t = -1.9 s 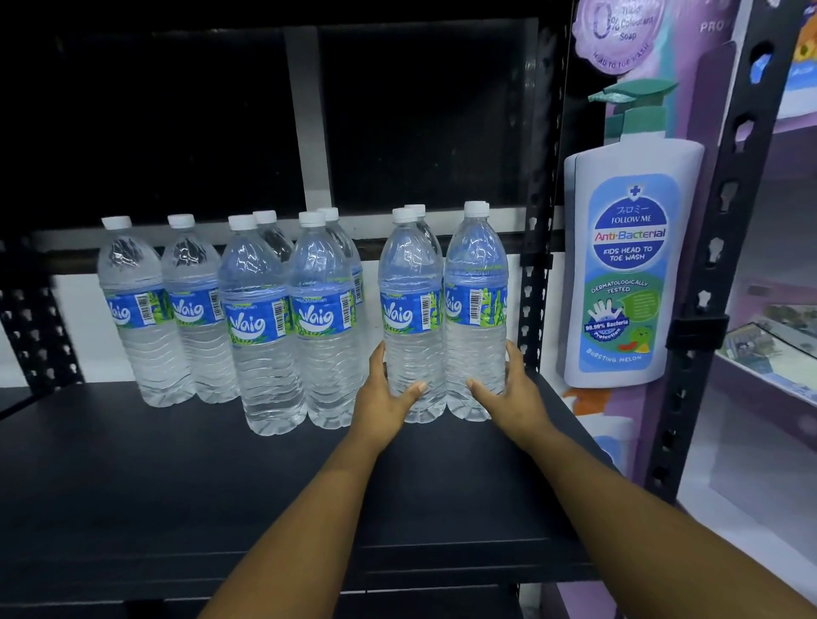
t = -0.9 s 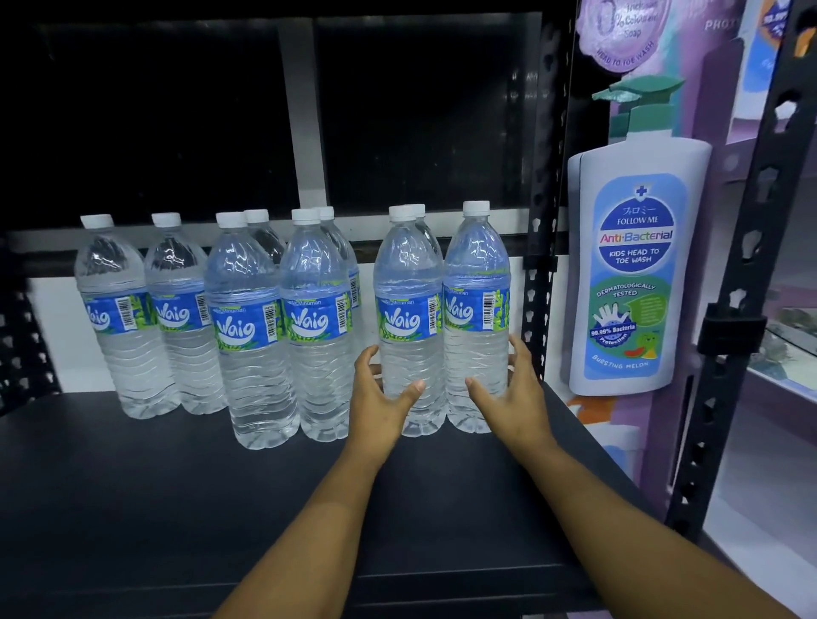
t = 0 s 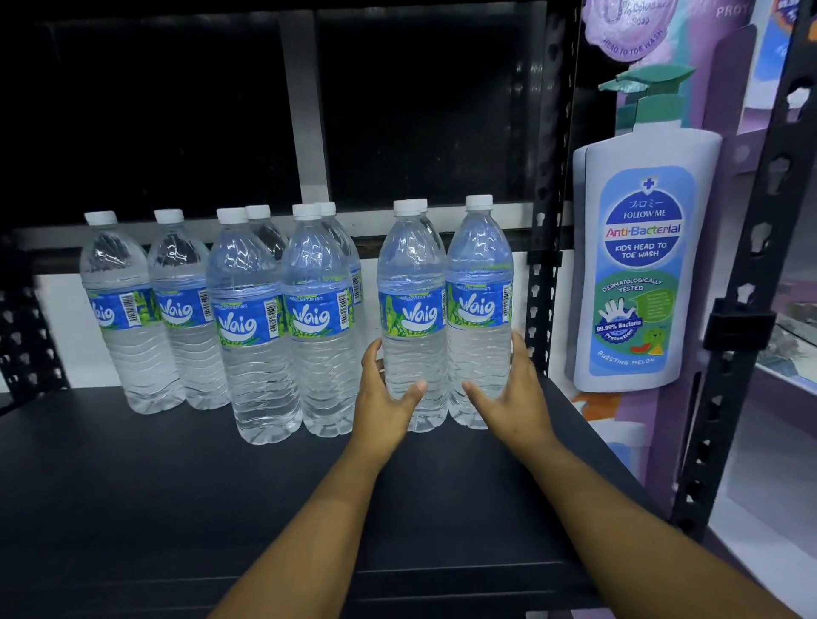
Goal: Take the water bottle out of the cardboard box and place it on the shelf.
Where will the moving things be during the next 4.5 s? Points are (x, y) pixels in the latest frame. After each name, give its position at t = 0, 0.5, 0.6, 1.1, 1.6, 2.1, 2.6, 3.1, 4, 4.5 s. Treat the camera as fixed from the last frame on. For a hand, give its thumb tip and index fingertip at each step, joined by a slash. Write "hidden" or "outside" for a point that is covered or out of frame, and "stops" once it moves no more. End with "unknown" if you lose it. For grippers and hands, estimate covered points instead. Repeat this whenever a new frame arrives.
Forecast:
left hand: (425, 384)/(385, 337) (423, 381)/(384, 334) (423, 382)/(383, 335) (425, 386)/(380, 340) (431, 431)/(387, 379) (412, 459)/(385, 427) (379, 505)/(358, 453) (413, 560)/(378, 488) outside/(270, 97) unknown
right hand: (462, 384)/(510, 327) (464, 383)/(508, 327) (465, 384)/(506, 328) (464, 386)/(504, 335) (471, 428)/(500, 376) (462, 451)/(488, 417) (438, 499)/(478, 456) (500, 562)/(532, 491) (579, 72)/(607, 189) unknown

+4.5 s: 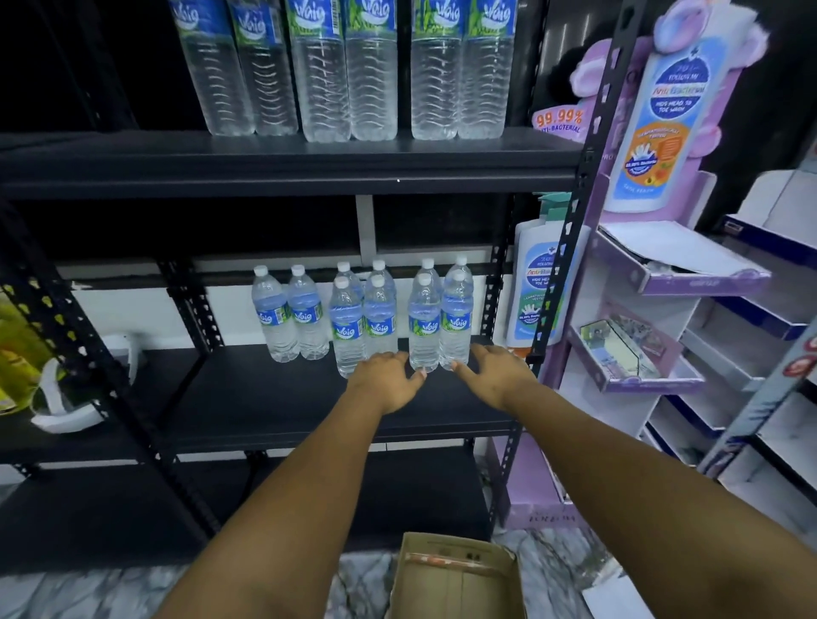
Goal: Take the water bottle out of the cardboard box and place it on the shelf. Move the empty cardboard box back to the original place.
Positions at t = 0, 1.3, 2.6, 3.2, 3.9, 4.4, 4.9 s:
open brown cardboard box: (457, 585) (457, 585) (457, 610) (454, 613) (457, 599) (465, 596) (518, 586)
left hand: (425, 369)/(404, 352) (434, 543)/(417, 526) (403, 585)/(395, 566) (388, 590)/(383, 570) (373, 567)/(368, 544) (363, 551)/(357, 524) (416, 514)/(413, 488)
right hand: (454, 362)/(472, 348) (490, 534)/(505, 535) (516, 605)/(526, 583) (518, 605)/(521, 577) (541, 581)/(547, 552) (573, 584)/(576, 540) (642, 597)/(657, 558)

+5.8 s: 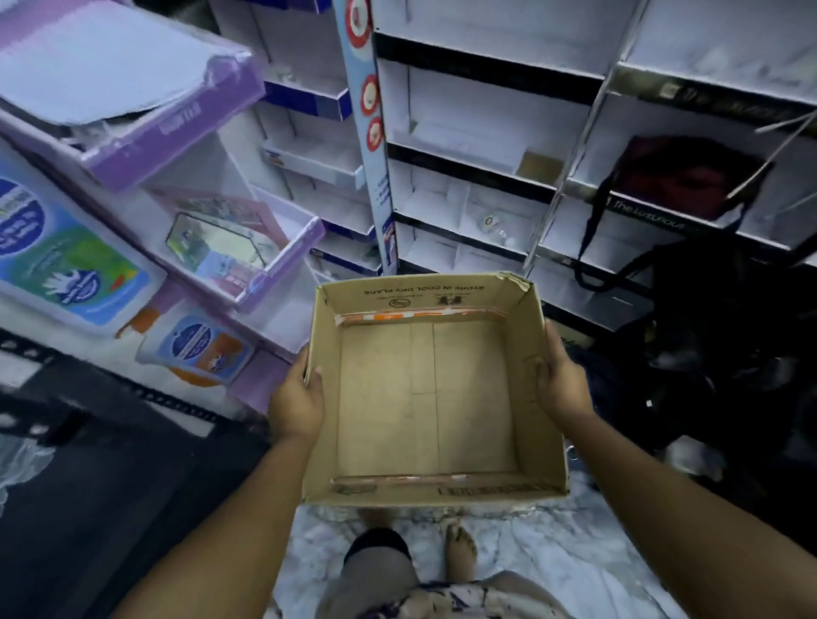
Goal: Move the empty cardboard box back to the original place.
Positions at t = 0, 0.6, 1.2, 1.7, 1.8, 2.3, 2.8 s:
open brown cardboard box: (431, 391) (440, 319) (455, 329) (449, 348) stops
left hand: (315, 368)/(306, 345) (360, 269)/(358, 255) (397, 292)/(398, 280) (407, 317)/(408, 308) stops
right hand: (541, 361)/(551, 318) (540, 329)/(562, 303) (526, 337)/(543, 323) (504, 357)/(518, 345) stops

